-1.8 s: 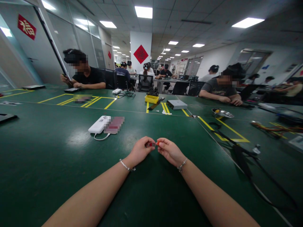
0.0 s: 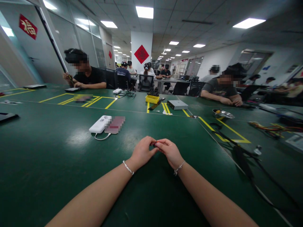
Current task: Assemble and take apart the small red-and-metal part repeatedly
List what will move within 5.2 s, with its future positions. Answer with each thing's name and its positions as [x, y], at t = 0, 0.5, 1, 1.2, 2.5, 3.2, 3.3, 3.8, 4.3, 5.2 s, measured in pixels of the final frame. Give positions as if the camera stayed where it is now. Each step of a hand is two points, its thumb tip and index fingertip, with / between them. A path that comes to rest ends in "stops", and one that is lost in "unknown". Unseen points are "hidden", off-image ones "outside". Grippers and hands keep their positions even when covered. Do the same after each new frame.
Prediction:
small metal-tipped part with dark red body: [154, 144] [208, 144] [212, 145] [214, 146] hidden [159, 145] [158, 145] [154, 143] [150, 141] [153, 140]
small orange-red cap: [156, 143] [181, 144] [204, 146] [215, 147] [215, 147] [215, 147] [215, 147] hidden hidden [160, 147]
left hand: [156, 148]/[156, 144] [151, 147]/[153, 144] [151, 148]/[153, 144] [152, 148]/[154, 141] [154, 152]/[154, 144] [156, 147]/[156, 140] [157, 147]/[157, 141] [149, 141]/[149, 139] [152, 142]/[152, 139] [153, 140]/[153, 141]
right hand: [158, 143]/[157, 142] [210, 142]/[209, 142] unknown

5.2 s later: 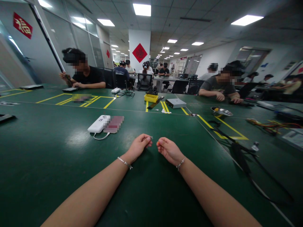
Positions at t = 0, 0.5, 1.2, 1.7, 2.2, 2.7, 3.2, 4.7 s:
small orange-red cap: [158, 144] [158, 142] [156, 143] [155, 143] [156, 143] [155, 141] [153, 141] hidden
left hand: [152, 139]/[152, 140] [153, 140]/[153, 143] [154, 143]/[153, 141] [151, 138]/[153, 144] [153, 144]/[152, 141] [152, 143]/[151, 142] [151, 143]/[150, 142] [151, 150]/[153, 146]
right hand: [160, 140]/[160, 141] [160, 141]/[159, 139] [158, 145]/[158, 142] [158, 145]/[158, 141] [158, 144]/[158, 141] [158, 141]/[154, 138] [156, 145]/[152, 138] unknown

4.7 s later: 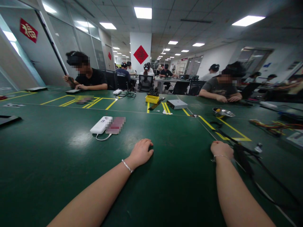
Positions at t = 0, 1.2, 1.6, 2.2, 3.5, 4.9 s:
small metal-tipped part with dark red body: hidden hidden hidden [170, 137] [150, 140] [153, 140]
small orange-red cap: hidden hidden hidden [212, 145] hidden [160, 142]
left hand: [153, 151]/[154, 147] [152, 150]/[154, 143] [152, 150]/[153, 143] [154, 148]/[156, 142] [149, 140]/[152, 138] [151, 139]/[154, 140]

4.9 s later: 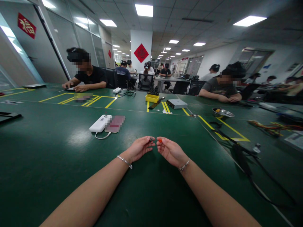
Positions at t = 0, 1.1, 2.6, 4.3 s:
left hand: [151, 138]/[154, 139] [154, 142]/[154, 139] [155, 144]/[156, 141] [152, 148]/[152, 143]
right hand: [162, 140]/[159, 139] [159, 142]/[159, 140] [159, 142]/[158, 138] [211, 143]/[210, 145]

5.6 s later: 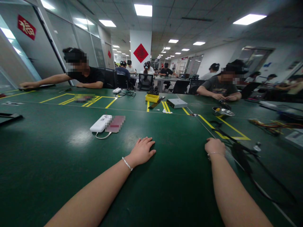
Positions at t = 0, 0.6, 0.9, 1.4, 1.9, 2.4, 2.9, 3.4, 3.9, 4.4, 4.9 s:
left hand: [155, 151]/[156, 142] [155, 151]/[156, 142] [155, 150]/[156, 142] [156, 146]/[158, 145] [156, 148]/[159, 146] [152, 142]/[155, 141] [151, 141]/[153, 138] [153, 139]/[155, 139] [155, 143]/[156, 139] stops
right hand: [210, 144]/[206, 141] [210, 141]/[211, 139] [195, 132]/[194, 130] [156, 147]/[153, 145] [156, 151]/[154, 148] [188, 136]/[185, 135] [199, 138]/[198, 138] [160, 141]/[161, 140] [161, 141]/[159, 140] [162, 139]/[159, 140] [159, 141]/[160, 139]

